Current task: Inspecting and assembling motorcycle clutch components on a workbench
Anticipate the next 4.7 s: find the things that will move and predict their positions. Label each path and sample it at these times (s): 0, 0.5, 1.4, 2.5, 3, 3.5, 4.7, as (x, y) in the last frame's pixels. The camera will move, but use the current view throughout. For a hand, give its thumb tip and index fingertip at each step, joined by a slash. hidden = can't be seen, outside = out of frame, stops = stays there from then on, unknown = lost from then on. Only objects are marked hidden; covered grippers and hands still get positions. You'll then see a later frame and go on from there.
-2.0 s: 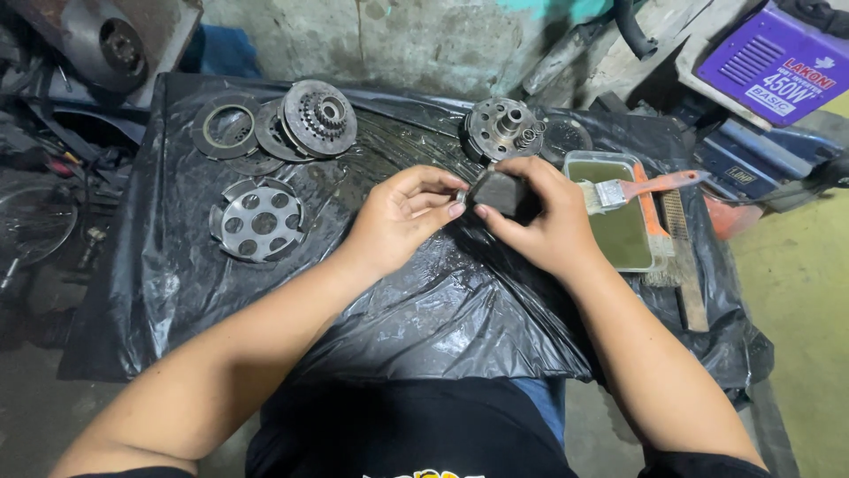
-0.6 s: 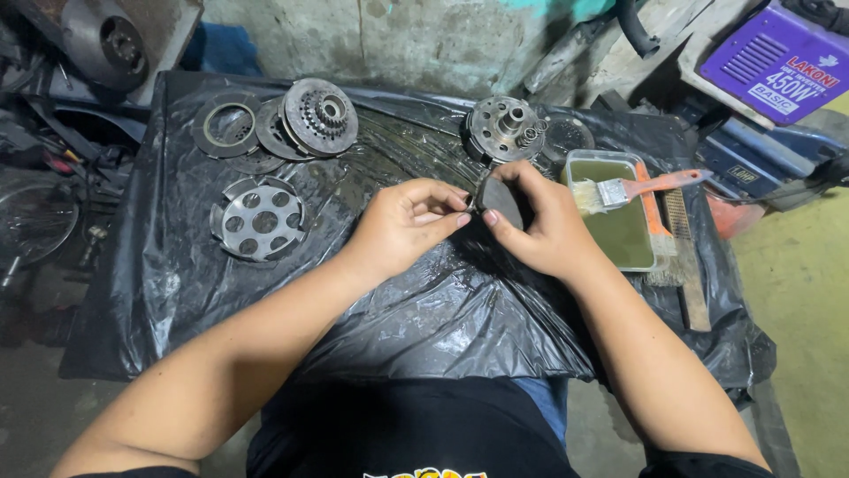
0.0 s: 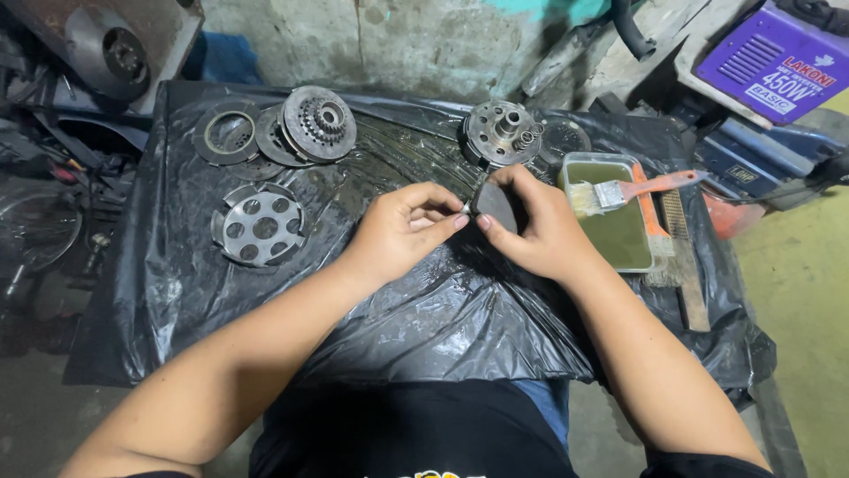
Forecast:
right hand: (480, 218)/(487, 183) (481, 220)/(487, 191) (489, 208)/(489, 192) (481, 224)/(483, 197) (481, 224)/(486, 194) (480, 222)/(489, 196) (479, 231)/(486, 209)

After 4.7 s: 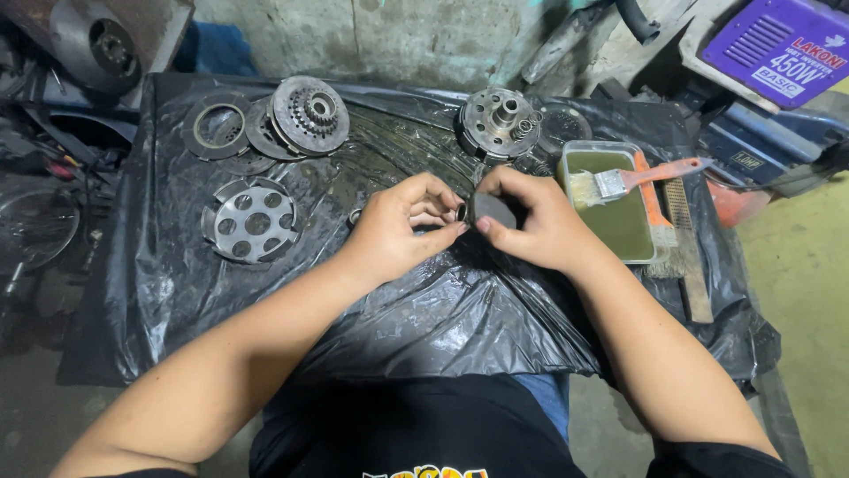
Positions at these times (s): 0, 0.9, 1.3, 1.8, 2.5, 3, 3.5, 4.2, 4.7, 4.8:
small silver metal ring: (462, 212) (462, 216) (463, 216) (463, 216) (463, 214) (464, 215) (465, 216) (461, 216) (433, 186) (421, 175)
dark oval scrub brush: (494, 211) (493, 209) (493, 208) (495, 206) (493, 207) (493, 204) (494, 206) (490, 207) (500, 185) (504, 182)
left hand: (462, 230)/(453, 208) (462, 234)/(455, 211) (461, 233)/(455, 211) (463, 236)/(456, 214) (460, 231)/(455, 212) (459, 232)/(455, 212) (461, 233)/(457, 211) (465, 234)/(460, 190) (425, 182)/(436, 170) (410, 169)/(428, 160)
right hand: (475, 223)/(482, 201) (477, 223)/(483, 203) (477, 220)/(484, 199) (479, 217)/(487, 195) (479, 222)/(487, 199) (478, 213)/(486, 195) (479, 215)/(489, 194) (473, 216)/(480, 196) (491, 191)/(495, 172) (498, 183)/(496, 164)

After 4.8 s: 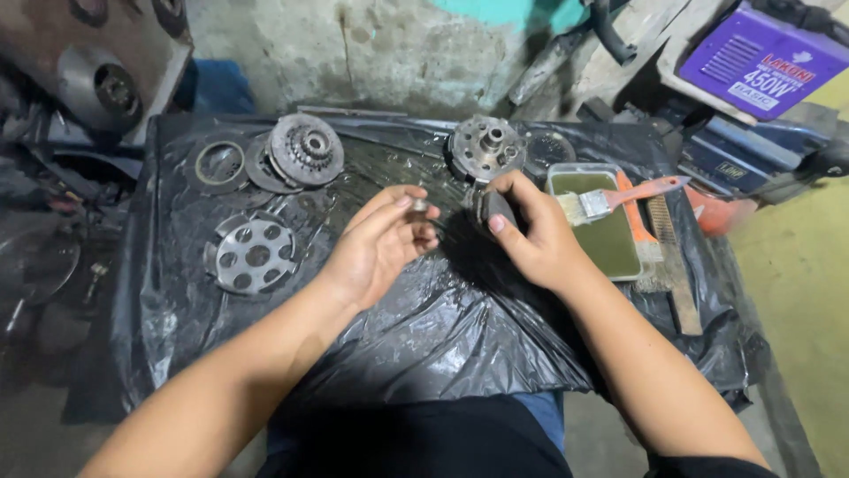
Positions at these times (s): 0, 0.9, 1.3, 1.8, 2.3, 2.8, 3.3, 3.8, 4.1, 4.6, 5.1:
small silver metal ring: (418, 207) (427, 128) (388, 125) (428, 156) (459, 197) (460, 199) (465, 198) stops
dark oval scrub brush: (496, 211) (526, 202) (583, 167) (633, 151) (514, 187) (508, 191) (500, 190) (502, 192) (494, 196) (490, 207) (492, 206)
left hand: (407, 202)/(424, 193) (417, 122)/(431, 119) (375, 116)/(395, 118) (420, 155)/(425, 146) (460, 211)/(460, 185) (463, 215)/(463, 186) (466, 213)/(464, 186) (471, 218)/(470, 189) (471, 221)/(470, 190) (466, 222)/(462, 200) (464, 215)/(463, 201)
right hand: (490, 213)/(488, 195) (495, 211)/(510, 186) (545, 187)/(552, 149) (684, 98)/(618, 96) (530, 170)/(495, 155) (512, 179)/(492, 160) (508, 182)/(487, 165) (507, 183)/(487, 165) (501, 190)/(478, 173) (479, 216)/(484, 184) (484, 211)/(485, 187)

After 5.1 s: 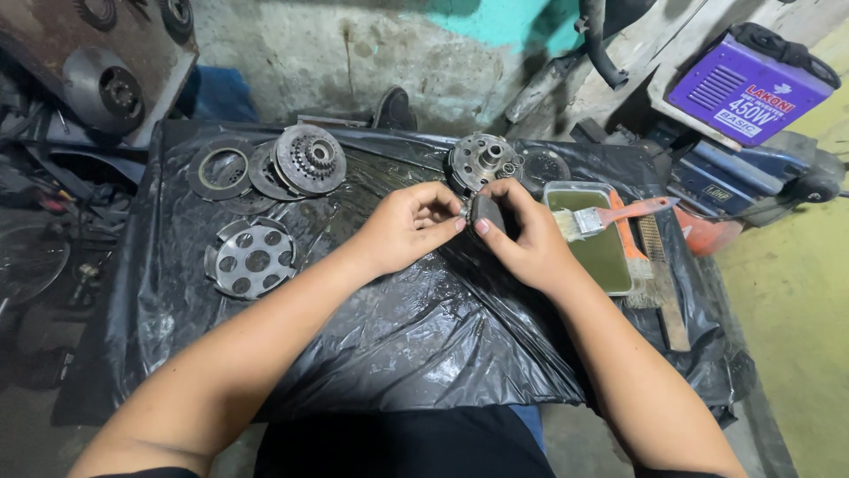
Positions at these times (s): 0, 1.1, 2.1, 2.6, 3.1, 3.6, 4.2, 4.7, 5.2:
left hand: (460, 225)/(460, 211) (457, 229)/(457, 225) (455, 233)/(454, 230) (457, 232)/(456, 228) (457, 231)/(458, 226) (458, 225)/(459, 222) (451, 206)/(454, 207) (455, 214)/(455, 195) (458, 216)/(461, 191)
right hand: (481, 222)/(482, 198) (470, 231)/(479, 209) (465, 240)/(472, 214) (472, 220)/(482, 199) (465, 234)/(471, 212) (478, 217)/(480, 197) stops

